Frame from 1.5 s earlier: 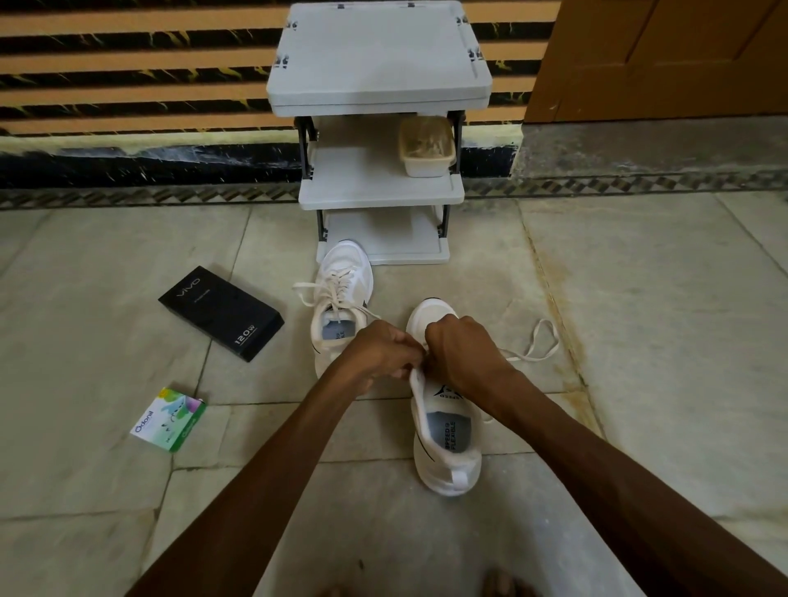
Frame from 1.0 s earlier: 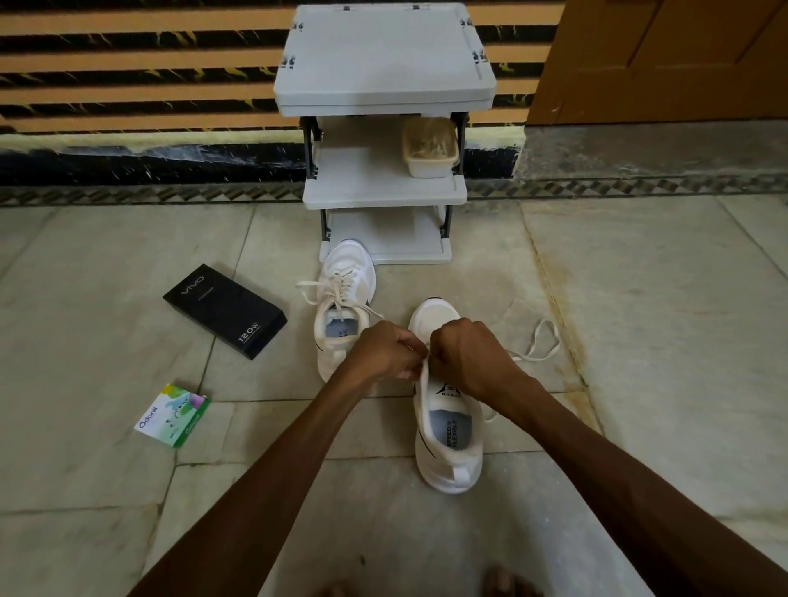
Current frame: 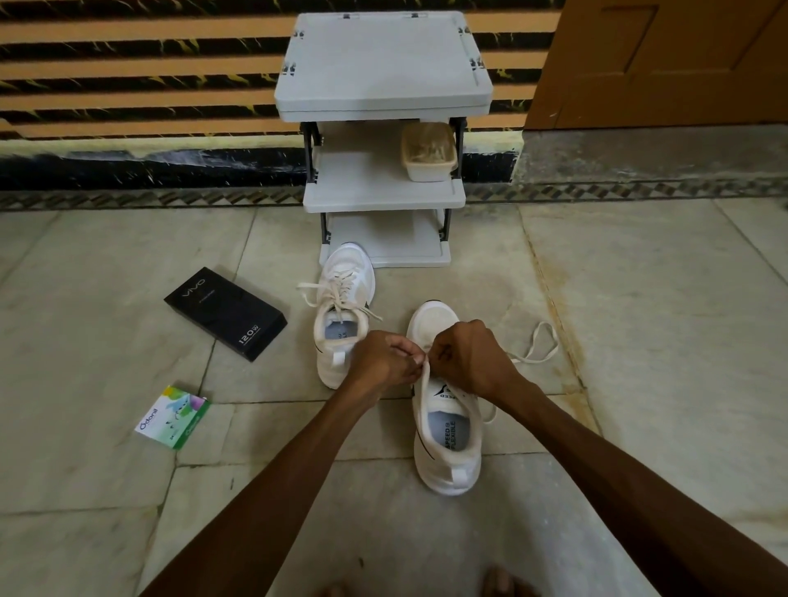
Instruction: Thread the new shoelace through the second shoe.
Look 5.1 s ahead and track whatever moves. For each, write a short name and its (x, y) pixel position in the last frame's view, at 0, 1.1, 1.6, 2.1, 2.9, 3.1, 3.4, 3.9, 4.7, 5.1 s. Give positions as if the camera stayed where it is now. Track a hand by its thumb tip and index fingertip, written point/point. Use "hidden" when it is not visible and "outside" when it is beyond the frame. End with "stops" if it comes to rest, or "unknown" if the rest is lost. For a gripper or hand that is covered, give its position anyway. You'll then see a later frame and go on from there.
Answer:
white shoelace: (431, 356) (412, 330) (435, 344) (440, 351) (431, 346) (426, 346) (422, 341) (423, 348) (429, 337) (429, 345)
left hand: (423, 361)/(422, 360) (362, 266)/(373, 265) (427, 313)/(435, 325) (428, 344)/(411, 360) (407, 305)/(423, 317) (418, 322)/(428, 324) (417, 316)/(425, 313) (390, 324)/(390, 317) (399, 356)/(409, 350) (439, 319)/(442, 329)
right hand: (436, 359)/(437, 366) (433, 370)/(443, 352) (438, 376)/(456, 371) (434, 380)/(454, 374) (449, 365)/(462, 381) (452, 354)/(452, 355) (437, 339)/(434, 342) (448, 322)/(440, 330) (446, 308)/(439, 314) (427, 343)/(427, 356)

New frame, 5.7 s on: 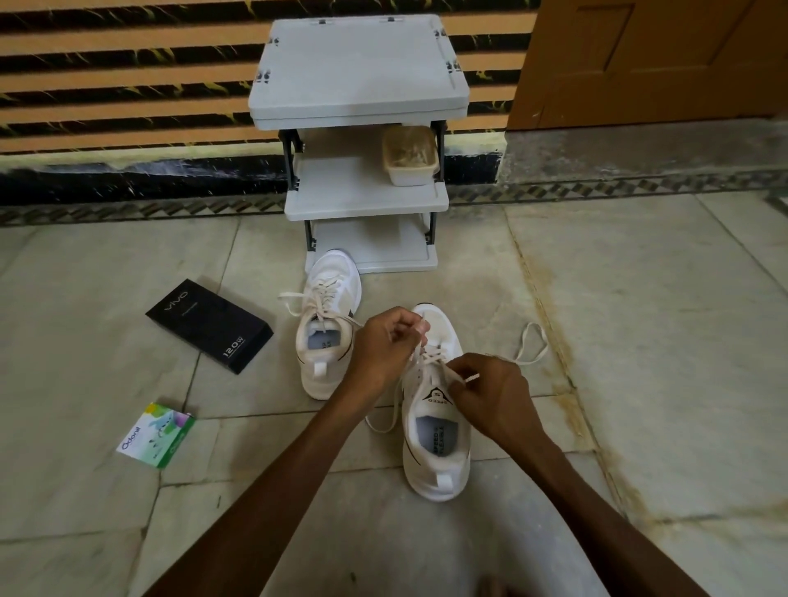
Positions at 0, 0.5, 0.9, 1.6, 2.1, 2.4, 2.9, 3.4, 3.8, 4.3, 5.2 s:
white shoelace: (430, 353) (442, 357) (447, 363) (445, 358) (456, 355) (464, 347) (456, 329) (468, 289) (472, 370) (471, 380) (420, 355)
left hand: (421, 325)/(424, 329) (432, 361)/(440, 366) (443, 368)/(442, 371) (442, 367)/(450, 372) (442, 388)/(429, 395) (442, 389)/(426, 391) (451, 386)/(433, 342) (448, 389)/(431, 346) (444, 383)/(426, 344) (430, 374)/(418, 372) (406, 371)/(415, 360)
right hand: (451, 379)/(447, 375) (461, 382)/(454, 380) (459, 377)/(453, 376) (467, 378)/(446, 372) (489, 344)/(471, 336) (488, 276)/(479, 269) (471, 285)/(477, 287) (494, 186)/(497, 172) (487, 395)/(495, 399) (514, 353)/(507, 351) (425, 360)/(430, 370)

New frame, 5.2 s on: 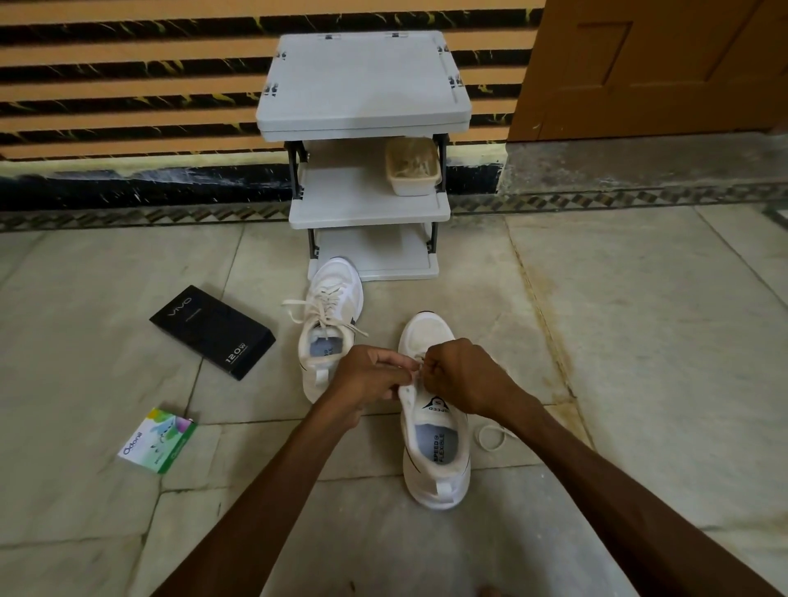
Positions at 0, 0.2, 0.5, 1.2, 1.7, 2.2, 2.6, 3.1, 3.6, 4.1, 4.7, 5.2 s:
white shoelace: (421, 363) (418, 367) (422, 365) (427, 368) (412, 325) (414, 361) (428, 365) (439, 370) (448, 371) stops
left hand: (407, 379)/(416, 368) (404, 373)/(412, 372) (406, 374)/(410, 380) (410, 367)/(412, 386) (380, 245)/(376, 236) (403, 295)/(437, 306) (397, 354)/(411, 359) (413, 368)/(438, 354) (440, 373)/(453, 335) (442, 376)/(436, 332) (441, 376)/(425, 333) (436, 372)/(415, 326)
right hand: (426, 367)/(431, 377) (418, 373)/(422, 379) (424, 378)/(438, 361) (438, 387)/(450, 393) (436, 387)/(447, 392) (435, 387)/(450, 392) (452, 398)/(456, 394) (457, 396)/(459, 395) (456, 396)/(458, 394) (450, 390)/(451, 387) (447, 390)/(449, 388) (457, 377)/(451, 388)

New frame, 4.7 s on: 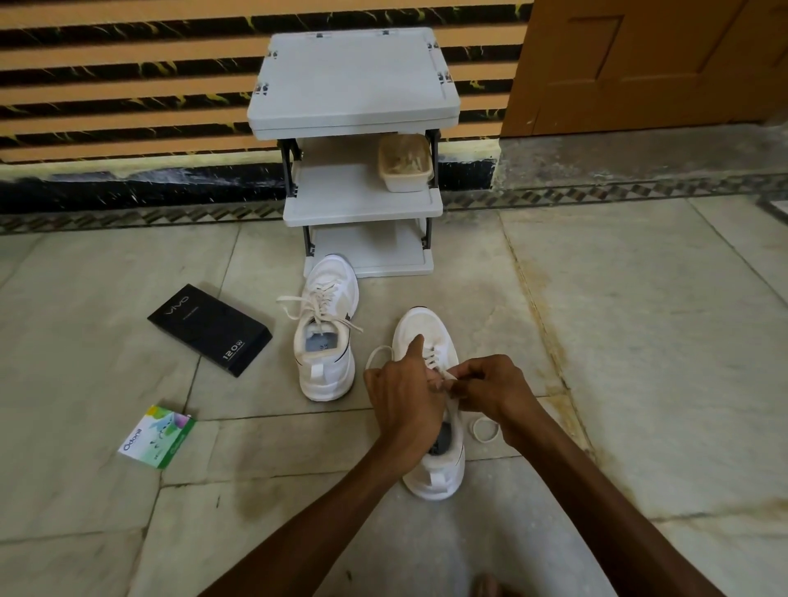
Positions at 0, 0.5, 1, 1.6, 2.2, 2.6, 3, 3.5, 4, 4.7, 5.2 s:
white shoelace: (436, 366) (440, 361) (432, 360) (431, 362) (428, 362) (451, 328) (466, 342) (476, 405) (471, 400) (469, 377) (417, 363)
left hand: (434, 369)/(418, 327) (430, 366)/(408, 321) (431, 376)/(412, 315) (440, 382)/(418, 330) (422, 375)/(422, 333) (428, 381)/(419, 341) (423, 380)/(416, 346) (419, 373)/(414, 367) (421, 373)/(422, 367) (426, 380)/(415, 367) (410, 381)/(407, 377)
right hand: (441, 383)/(443, 380) (450, 370)/(445, 381) (449, 379)/(447, 382) (458, 371)/(452, 373) (448, 376)/(465, 395) (465, 258)/(471, 277) (487, 263)/(479, 292) (515, 395)/(532, 403) (508, 320)/(505, 326) (464, 246)/(457, 247) (430, 391)/(428, 382)

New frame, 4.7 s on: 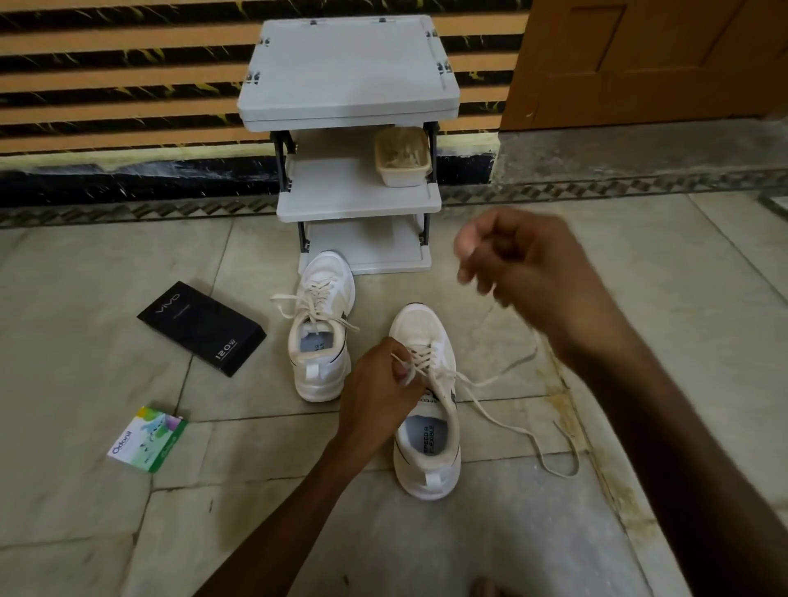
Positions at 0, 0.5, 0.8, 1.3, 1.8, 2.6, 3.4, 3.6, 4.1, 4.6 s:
white shoelace: (470, 382) (415, 363) (413, 365) (409, 364) (404, 368) (404, 364) (397, 373) (415, 361) (393, 356) (408, 365)
left hand: (424, 381)/(413, 367) (408, 382)/(405, 377) (405, 380)/(402, 378) (399, 381)/(402, 375) (392, 378)/(403, 378) (403, 381)/(405, 377) (373, 331)/(385, 336) (386, 376)/(384, 390) (384, 277)/(387, 267) (405, 354)/(395, 387)
right hand: (465, 244)/(459, 245) (428, 392)/(426, 382) (424, 395)/(421, 385) (416, 385)/(417, 380) (410, 372)/(416, 373) (419, 372)/(413, 362) (414, 378)/(418, 358) (414, 396)/(429, 386) (421, 391)/(431, 393) (420, 390)/(431, 391)

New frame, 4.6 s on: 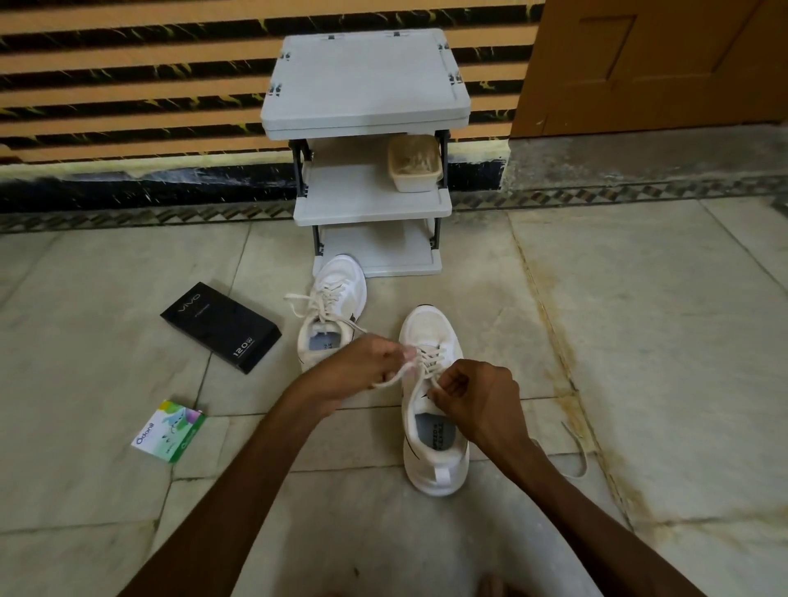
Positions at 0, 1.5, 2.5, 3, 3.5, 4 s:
white shoelace: (419, 362) (436, 365) (439, 364) (443, 362) (453, 376) (457, 383)
left hand: (416, 352)/(405, 383) (409, 346)/(427, 335) (436, 372)/(444, 339) (453, 377)/(443, 333) (455, 380)/(457, 342) (459, 394)/(460, 348)
right hand: (430, 388)/(440, 389) (453, 381)/(452, 390) stops

